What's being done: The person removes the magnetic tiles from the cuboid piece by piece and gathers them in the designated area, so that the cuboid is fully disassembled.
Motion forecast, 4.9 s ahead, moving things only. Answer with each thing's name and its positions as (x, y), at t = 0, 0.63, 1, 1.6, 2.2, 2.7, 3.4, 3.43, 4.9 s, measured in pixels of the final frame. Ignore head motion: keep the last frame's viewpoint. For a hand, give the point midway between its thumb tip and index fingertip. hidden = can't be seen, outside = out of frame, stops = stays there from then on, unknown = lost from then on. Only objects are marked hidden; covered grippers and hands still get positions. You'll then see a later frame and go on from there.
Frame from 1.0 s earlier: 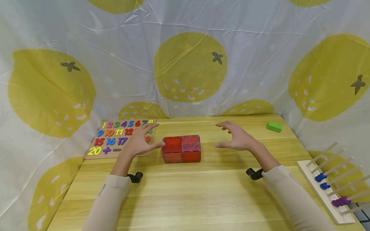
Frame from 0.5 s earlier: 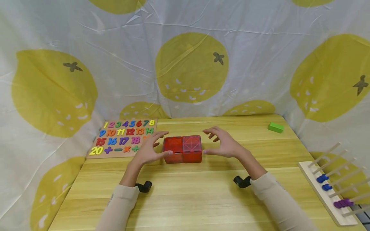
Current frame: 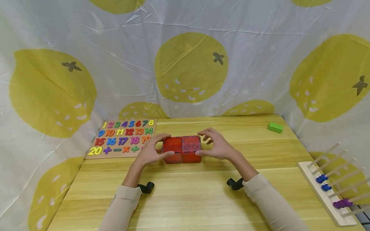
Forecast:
pink translucent square magnetic tile: (191, 144) (192, 144) (191, 144) (192, 144) (192, 141) (200, 133) (211, 131) (211, 131) (208, 128)
right hand: (193, 144) (187, 144) (186, 144) (185, 146) (187, 142) (194, 134) (205, 131) (205, 132) (203, 136)

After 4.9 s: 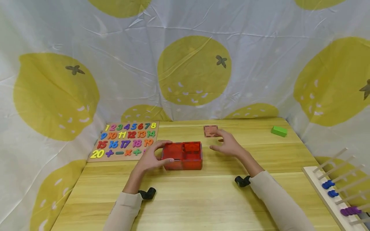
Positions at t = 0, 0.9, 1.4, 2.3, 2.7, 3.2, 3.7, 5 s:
pink translucent square magnetic tile: (201, 155) (201, 155) (201, 155) (201, 154) (203, 154) (204, 155) (221, 141) (229, 131)
right hand: (206, 140) (199, 153) (197, 153) (196, 155) (198, 154) (199, 157) (217, 142) (225, 133)

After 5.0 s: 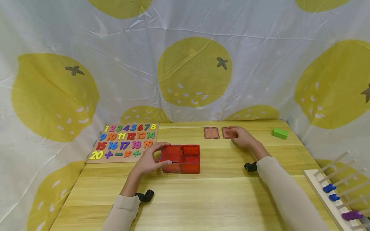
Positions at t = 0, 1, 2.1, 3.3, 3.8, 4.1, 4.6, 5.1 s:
red square magnetic tile: (190, 169) (190, 169) (188, 165) (192, 164) (207, 156) (221, 149) (242, 139) (249, 135)
right hand: (225, 135) (207, 144) (185, 162) (184, 163) (203, 151) (220, 143) (243, 134) (250, 130)

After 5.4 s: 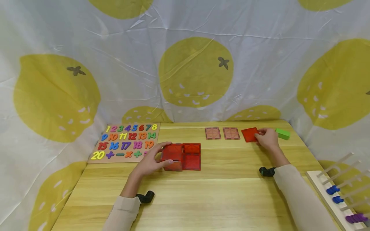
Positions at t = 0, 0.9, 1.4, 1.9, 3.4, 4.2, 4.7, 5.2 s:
red square magnetic tile: (192, 148) (192, 148) (192, 148) (192, 148) (191, 149) (193, 148) (204, 142) (212, 145)
right hand: (253, 132) (250, 132) (229, 139) (208, 144) (186, 147) (188, 145) (203, 139) (213, 142)

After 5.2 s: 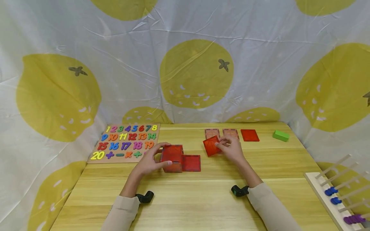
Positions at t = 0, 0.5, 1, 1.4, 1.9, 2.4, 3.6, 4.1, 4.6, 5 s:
crimson square magnetic tile: (191, 163) (191, 163) (191, 163) (191, 163) (191, 163) (191, 163) (192, 163) (191, 163) (192, 163) (199, 160)
right hand: (213, 143) (215, 149) (216, 150) (216, 150) (213, 148) (200, 156) (184, 163) (183, 164) (185, 165) (192, 161)

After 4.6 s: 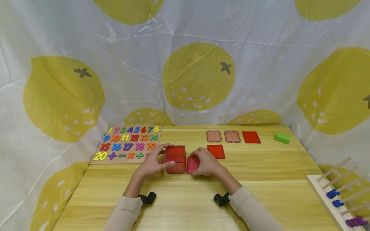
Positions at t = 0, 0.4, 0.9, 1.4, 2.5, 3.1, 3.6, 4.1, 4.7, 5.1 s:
crimson square magnetic tile: (194, 164) (201, 161) (220, 155) (234, 153) stops
right hand: (187, 166) (194, 163) (211, 154) (226, 152) (227, 152) (214, 150) (195, 152) (181, 155) (177, 155) (177, 154)

